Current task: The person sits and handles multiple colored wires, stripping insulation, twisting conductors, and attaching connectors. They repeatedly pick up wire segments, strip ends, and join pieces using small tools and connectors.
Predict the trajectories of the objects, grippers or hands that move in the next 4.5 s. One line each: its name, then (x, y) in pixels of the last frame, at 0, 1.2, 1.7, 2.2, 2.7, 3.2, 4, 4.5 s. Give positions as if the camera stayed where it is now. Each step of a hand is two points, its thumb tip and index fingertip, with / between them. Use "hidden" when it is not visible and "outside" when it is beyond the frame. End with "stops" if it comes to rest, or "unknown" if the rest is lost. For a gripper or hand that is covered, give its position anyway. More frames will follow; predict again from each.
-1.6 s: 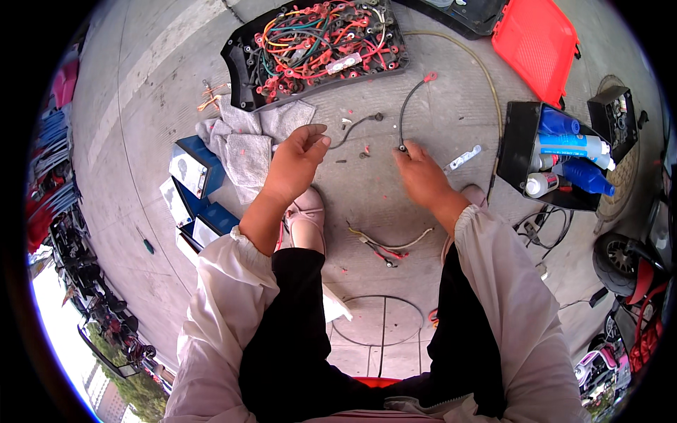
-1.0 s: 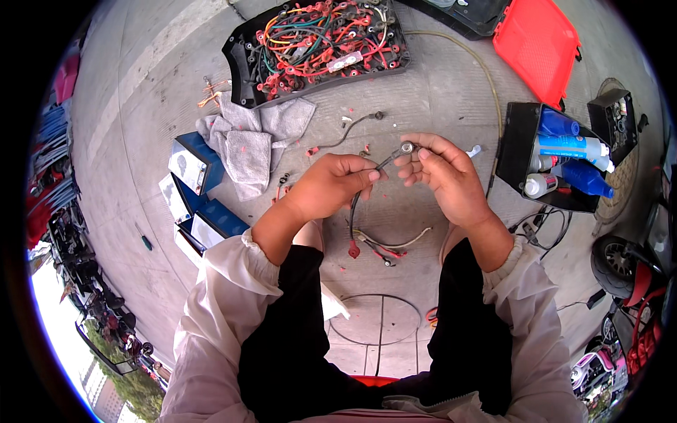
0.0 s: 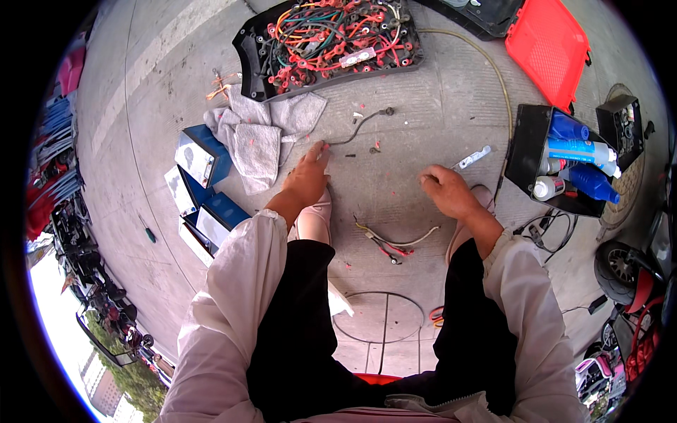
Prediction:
kinked black wire with red and black terminals: (358, 128) (407, 163) (400, 141) (379, 144) stops
white wire with yellow tip: (399, 243) (399, 243) (399, 243) (399, 243) (397, 235) (410, 209) stops
short black wire with red ring terminal: hidden hidden hidden hidden hidden hidden (290, 187) (286, 169)
left hand: (325, 177)/(331, 154) (350, 147)/(349, 142) (337, 144)/(337, 141) (334, 163)/(338, 161) (333, 166)/(337, 164) (284, 164)/(285, 156) (289, 193)/(287, 194) (284, 167)/(288, 166)
right hand: (425, 180)/(424, 178) (430, 158)/(419, 150) (458, 138)/(447, 131) (435, 223)/(434, 218) (440, 204)/(439, 202) (457, 178)/(462, 161) (469, 186)/(472, 173) (478, 190)/(479, 182)

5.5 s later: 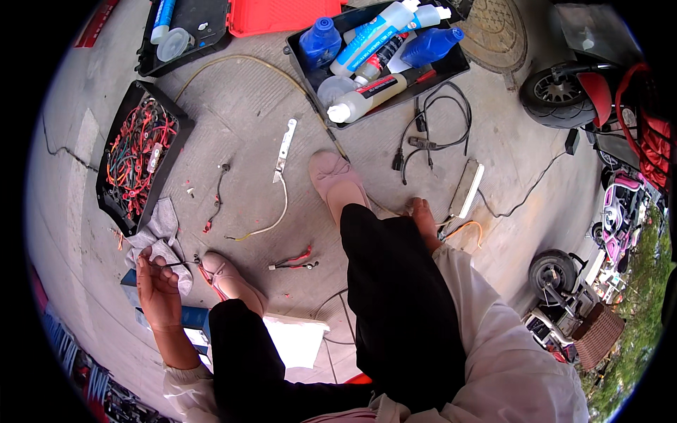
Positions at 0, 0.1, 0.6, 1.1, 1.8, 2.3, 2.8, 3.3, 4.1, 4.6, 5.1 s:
short black wire with red ring terminal: (169, 265) (167, 273) outside outside outside outside outside outside outside outside outside
left hand: (141, 262)/(149, 250) (134, 268)/(142, 254) outside outside outside outside outside outside outside outside outside
right hand: (407, 211)/(416, 201) (405, 213)/(413, 203) outside outside outside outside outside outside outside stops

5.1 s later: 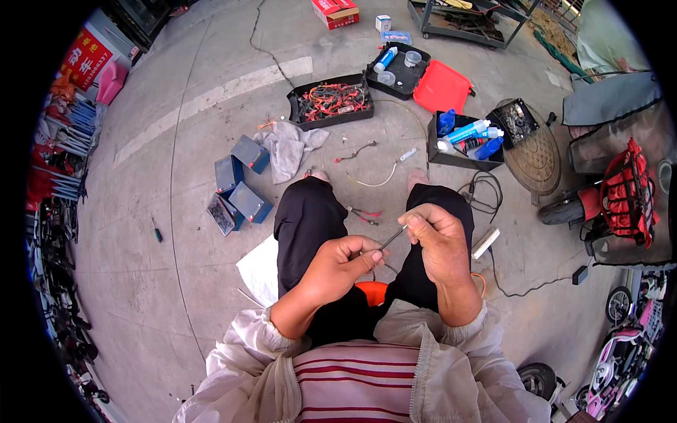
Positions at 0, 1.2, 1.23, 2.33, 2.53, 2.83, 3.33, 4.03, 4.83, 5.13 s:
short black wire with red ring terminal: (385, 243) (343, 118) (343, 118) (372, 84) (371, 75) (365, 62) (372, 55) (365, 54) (371, 50) (372, 51)
utility knife with pale handle: (405, 157) (405, 157) (404, 156) (384, 90) (378, 73) (369, 59) (386, 45) (370, 55) (376, 48) (377, 48)
left hand: (379, 256)/(385, 254) (342, 121)/(349, 124) (341, 120)/(349, 123) (368, 88)/(373, 83) (367, 84)/(370, 78) (364, 65)/(367, 65) (368, 58)/(371, 57) (365, 58)/(367, 56) (372, 56)/(371, 53) (371, 56)/(369, 56)
right hand: (411, 218)/(402, 221) (412, 163)/(409, 158) (410, 163)/(408, 159) (389, 95)/(390, 99) (379, 79)/(378, 84) (371, 67)/(371, 72) (387, 49)/(387, 56) (371, 58)/(371, 64) (377, 53)/(377, 57) (378, 52)/(378, 56)

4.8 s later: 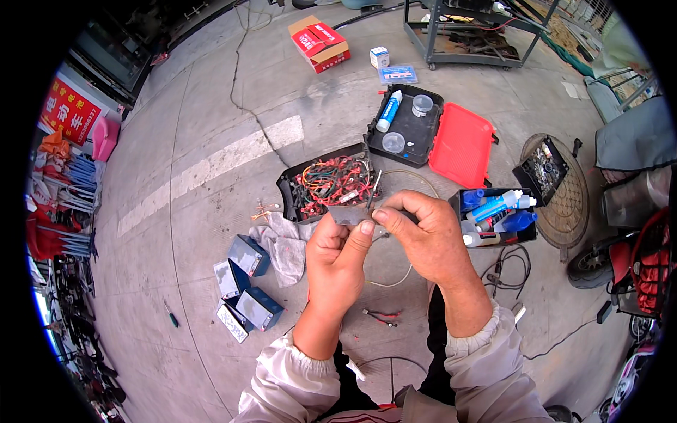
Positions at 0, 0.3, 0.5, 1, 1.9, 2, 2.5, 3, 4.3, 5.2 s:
short black wire with red ring terminal: (368, 209) (369, 209) (367, 209) (356, 216) (362, 212) (364, 212) (367, 211) (366, 211) (367, 215) (376, 215)
utility knife with pale handle: (377, 215) (378, 215) (375, 215) (400, 192) (374, 217) (375, 217) (379, 217) (378, 217) (386, 212) (393, 208)
left hand: (370, 225)/(368, 216) (368, 225)/(366, 220) (366, 224)/(363, 220) (356, 225)/(358, 215) (358, 226)/(367, 215) (360, 225)/(368, 220) (366, 224)/(367, 209) (365, 224)/(368, 234) (362, 224)/(369, 234) (372, 224)/(378, 231)
right hand: (379, 214)/(378, 212) (380, 214)/(381, 212) (377, 213)/(378, 212) (404, 188)/(404, 195) (376, 214)/(377, 214) (378, 214)/(379, 217) (383, 215)/(383, 216) (383, 215)/(384, 215) (386, 209)/(387, 208) (395, 205)/(398, 205)

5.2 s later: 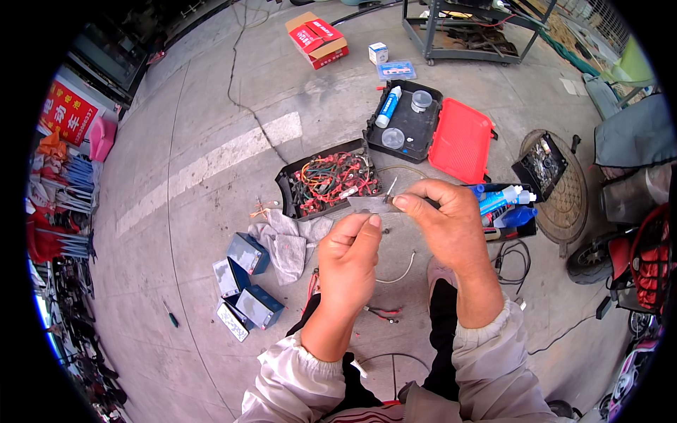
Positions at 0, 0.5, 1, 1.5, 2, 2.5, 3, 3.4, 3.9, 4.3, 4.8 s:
short black wire with red ring terminal: (380, 210) (334, 217) (358, 207) (373, 214) (373, 232) (381, 250) (400, 236) (381, 246) (350, 231) (359, 228) (365, 224)
utility knife with pale handle: (397, 203) (503, 162) (399, 192) (409, 200) (390, 207) (400, 215) (432, 191) (420, 197) (384, 215) (375, 214) (377, 212)
left hand: (376, 219)/(382, 227) (339, 219)/(349, 205) (357, 217)/(364, 202) (368, 218)/(375, 212) (370, 222)/(374, 220) (359, 226)/(365, 230) (337, 216)/(353, 217) (371, 225)/(382, 224) (351, 212)/(359, 205) (360, 221)/(365, 211) (367, 220)/(366, 211)
right hand: (399, 200)/(402, 200) (480, 147)/(472, 159) (381, 197)/(375, 189) (381, 200)/(380, 198) (378, 215)/(377, 203) (376, 227)/(370, 222) (395, 200)/(391, 197) (385, 208)/(380, 208) (383, 218)/(391, 213) (375, 219)/(383, 212) (378, 219)/(383, 213)

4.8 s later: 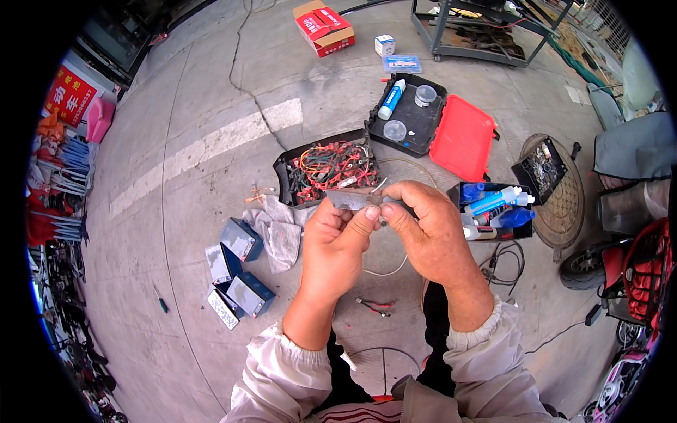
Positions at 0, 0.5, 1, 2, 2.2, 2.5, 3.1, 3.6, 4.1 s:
short black wire with red ring terminal: (371, 214) (377, 213) (376, 212) (353, 218) (360, 224) (377, 212) (394, 194) (397, 204) (403, 205)
utility knife with pale handle: (384, 202) (391, 198) (420, 190) (384, 243) (410, 213) (418, 203) (442, 186) (430, 191) (442, 184)
left hand: (374, 209)/(372, 200) (372, 207)/(372, 214) (373, 208)/(385, 211) (342, 195)/(352, 198) (342, 189)/(357, 193) (356, 195)/(364, 197) (376, 207)/(378, 202) (392, 223)/(398, 217) (394, 230)/(400, 225)
right hand: (385, 209)/(390, 203) (395, 202)/(398, 190) (391, 197)/(384, 189) (385, 230)/(369, 220) (381, 214)/(378, 202) (388, 195)/(386, 183) (414, 177)/(410, 173) (406, 187)/(407, 181) (414, 178)/(413, 175)

